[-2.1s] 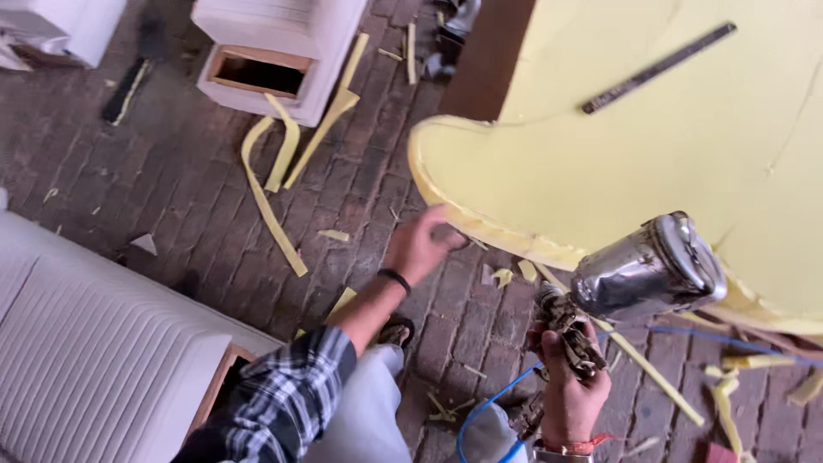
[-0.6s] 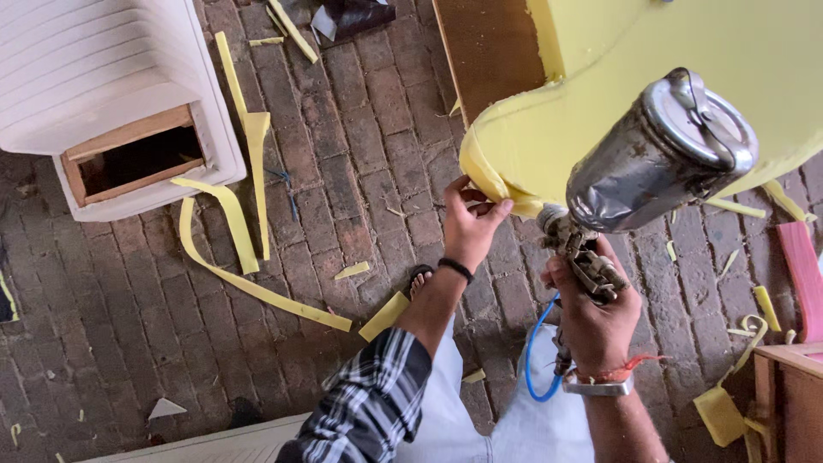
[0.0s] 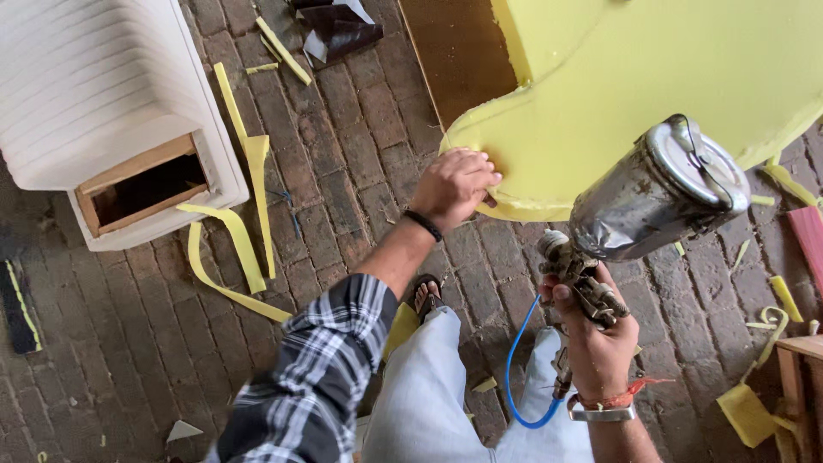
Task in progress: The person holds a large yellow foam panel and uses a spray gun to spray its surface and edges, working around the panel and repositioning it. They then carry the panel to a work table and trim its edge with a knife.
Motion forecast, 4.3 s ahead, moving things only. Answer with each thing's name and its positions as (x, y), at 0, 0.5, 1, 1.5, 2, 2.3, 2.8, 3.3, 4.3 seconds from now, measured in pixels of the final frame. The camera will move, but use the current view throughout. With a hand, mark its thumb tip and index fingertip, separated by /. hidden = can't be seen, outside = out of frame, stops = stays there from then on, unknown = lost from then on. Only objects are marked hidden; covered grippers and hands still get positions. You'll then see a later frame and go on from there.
metal spray gun with cup: (611, 231) (626, 225) (564, 203) (508, 139) (504, 139) (554, 168) (635, 198) (755, 218) outside
blue air hose: (508, 376) (500, 356) (472, 356) (452, 334) (446, 321) (462, 320) (491, 333) (569, 374) (772, 396)
left hand: (487, 188)/(499, 176) (509, 198)/(518, 164) (443, 149)/(443, 150) (455, 160)/(461, 161) (457, 157)/(462, 156) (485, 182)/(447, 149) (466, 166)/(442, 141) (456, 163)/(432, 156) (582, 243)/(544, 216)
right hand: (561, 287)/(570, 257) (572, 278)/(579, 251) (516, 261)/(525, 232) (469, 204)/(489, 173) (473, 204)/(490, 172) (511, 228)/(526, 200) (580, 254)/(583, 243) (687, 282)/(689, 259) outside

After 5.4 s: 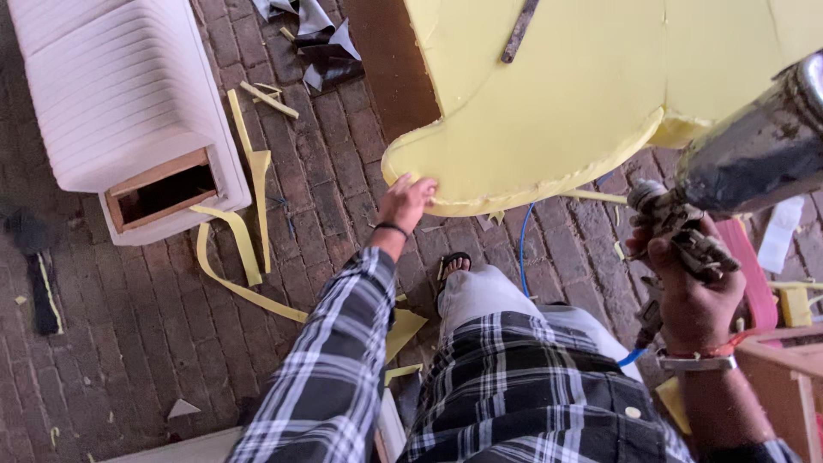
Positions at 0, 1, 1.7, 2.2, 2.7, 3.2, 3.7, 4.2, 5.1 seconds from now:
metal spray gun with cup: (710, 183) (750, 247) outside outside outside outside outside outside outside
blue air hose: (522, 264) (521, 287) (572, 295) (596, 296) (646, 296) (700, 245) (716, 236) (759, 242) outside
left hand: (429, 190)/(436, 184) (503, 220)/(501, 191) (526, 224)/(523, 165) (537, 210)/(529, 158) (565, 165)/(575, 141) (587, 174)/(576, 141) (653, 169)/(655, 135) (648, 162)/(642, 137) (750, 164)/(755, 133)
right hand: (656, 238)/(662, 215) (673, 286)/(692, 256) (739, 338)/(758, 318) (757, 338)/(779, 316) (797, 352)/(808, 330) outside outside outside outside

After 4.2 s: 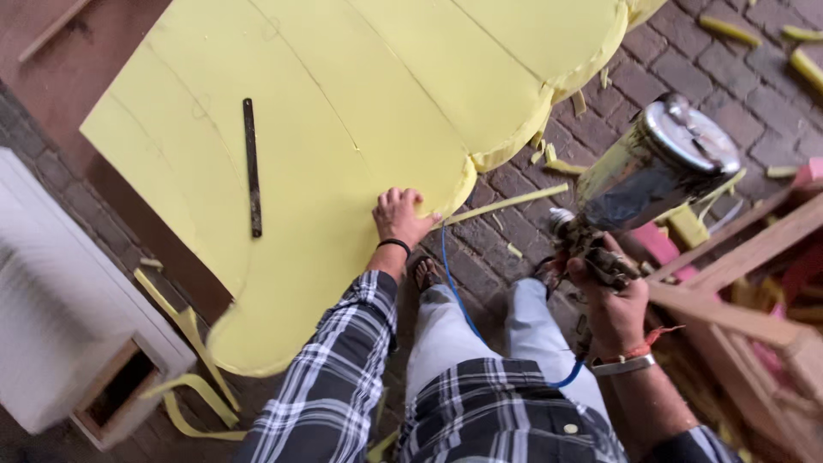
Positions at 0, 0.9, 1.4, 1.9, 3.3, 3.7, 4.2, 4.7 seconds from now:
metal spray gun with cup: (612, 206) (745, 151) (670, 116) (630, 116) (572, 98) (584, 96) (625, 111) (680, 97)
blue air hose: (468, 319) (724, 339) (688, 303) (661, 300) (598, 290) (603, 290) (608, 296) (609, 289)
left hand: (434, 221)/(418, 203) (514, 185)/(509, 153) (527, 163)/(519, 160) (509, 140)/(516, 150) (511, 144)/(516, 145) (512, 143)/(519, 146) (508, 138)/(492, 116) (515, 143)/(491, 114)
right hand: (575, 266)/(586, 232) (710, 215)/(709, 185) (653, 181)/(651, 150) (623, 176)/(617, 147) (566, 155)/(565, 131) (578, 153)/(581, 123) (610, 166)/(612, 139) (650, 157)/(654, 129)

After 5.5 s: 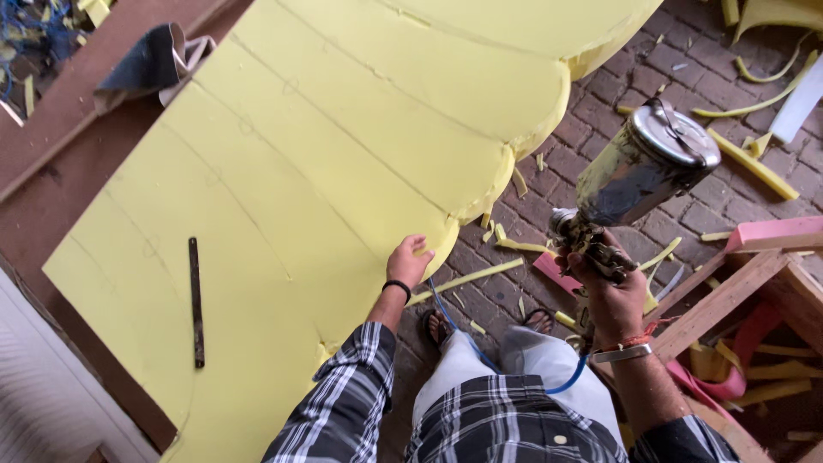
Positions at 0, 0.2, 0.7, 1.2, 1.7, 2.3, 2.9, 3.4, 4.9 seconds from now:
metal spray gun with cup: (612, 208) (635, 164) (714, 44) (764, 33) outside outside outside outside outside
blue air hose: (489, 363) (484, 329) (682, 254) (659, 176) (696, 98) (716, 32) (774, 14) outside (718, 34)
left hand: (435, 251)/(423, 234) (424, 252)/(433, 241) (455, 210)/(464, 207) (487, 166)/(494, 165) (562, 71)/(558, 69) (609, 24)/(597, 32) (635, 6)/(629, 1) (624, 27)/(611, 12) (548, 87)/(548, 77)
right hand: (575, 256)/(585, 226) (593, 218)/(604, 189) (681, 108)/(676, 87) (727, 93)/(724, 70) (814, 7)/outside outside outside outside outside

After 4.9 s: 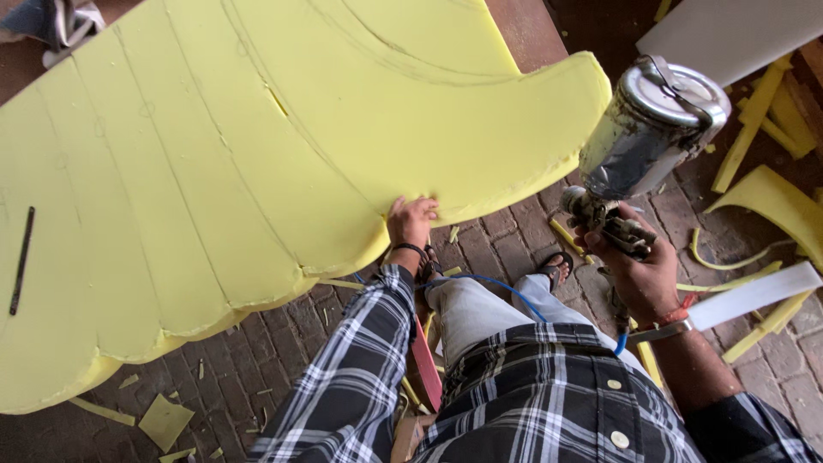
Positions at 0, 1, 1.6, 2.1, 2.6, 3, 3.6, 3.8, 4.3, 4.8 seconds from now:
metal spray gun with cup: (622, 177) (556, 133) (739, 115) outside (770, 55) (709, 14) outside outside outside (607, 6)
blue air hose: (514, 293) (516, 304) (603, 310) (757, 296) (687, 184) (725, 108) (756, 88) (741, 101) (716, 114) (728, 112)
left hand: (433, 210)/(437, 201) (376, 189)/(383, 190) (425, 186)/(428, 183) (523, 171)/(522, 167) (603, 139)/(565, 108) (594, 147)/(560, 124) (528, 103)/(540, 99) (538, 99)/(546, 94) (547, 91)/(550, 88) (552, 90)/(551, 89)
right hand: (594, 238)/(602, 205) (516, 190)/(526, 159) (670, 168)/(688, 136) (820, 148)/outside (755, 117)/(760, 82) (735, 65)/(723, 36) (662, 17)/(634, 11) (650, 24)/(621, 21) (632, 43)/(609, 36) (636, 55)/(619, 45)

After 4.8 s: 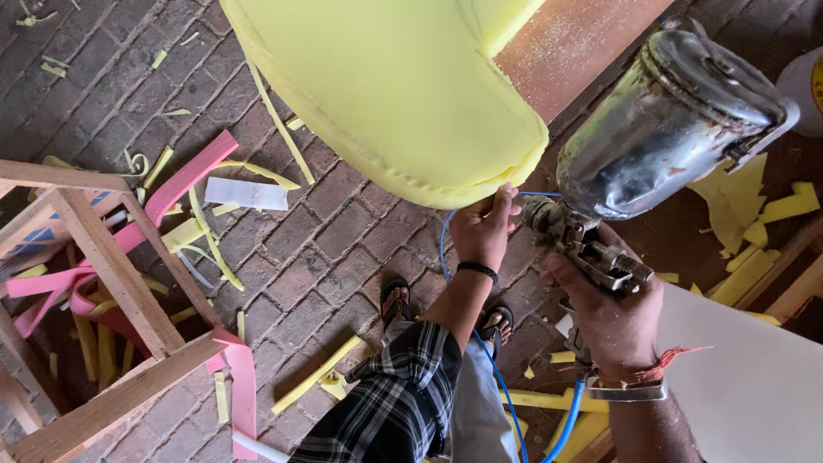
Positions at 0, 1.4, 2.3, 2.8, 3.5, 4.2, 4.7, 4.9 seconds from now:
metal spray gun with cup: (611, 186) (640, 223) (691, 234) (768, 231) outside hidden hidden outside
blue air hose: (504, 392) (510, 352) (512, 324) (507, 333) (460, 443) outside (550, 419) (629, 423)
left hand: (507, 187)/(511, 189) (502, 185)/(476, 130) (511, 144)/(500, 113) (444, 267)/(430, 231) (357, 258)/(364, 239) (483, 455)/(506, 418) (492, 294)/(452, 275) (568, 295)/(561, 273)
right hand: (553, 255)/(564, 229) (584, 276)/(588, 253) (629, 289)/(630, 268) (677, 295)/(681, 257) (806, 334)/(811, 294) unknown

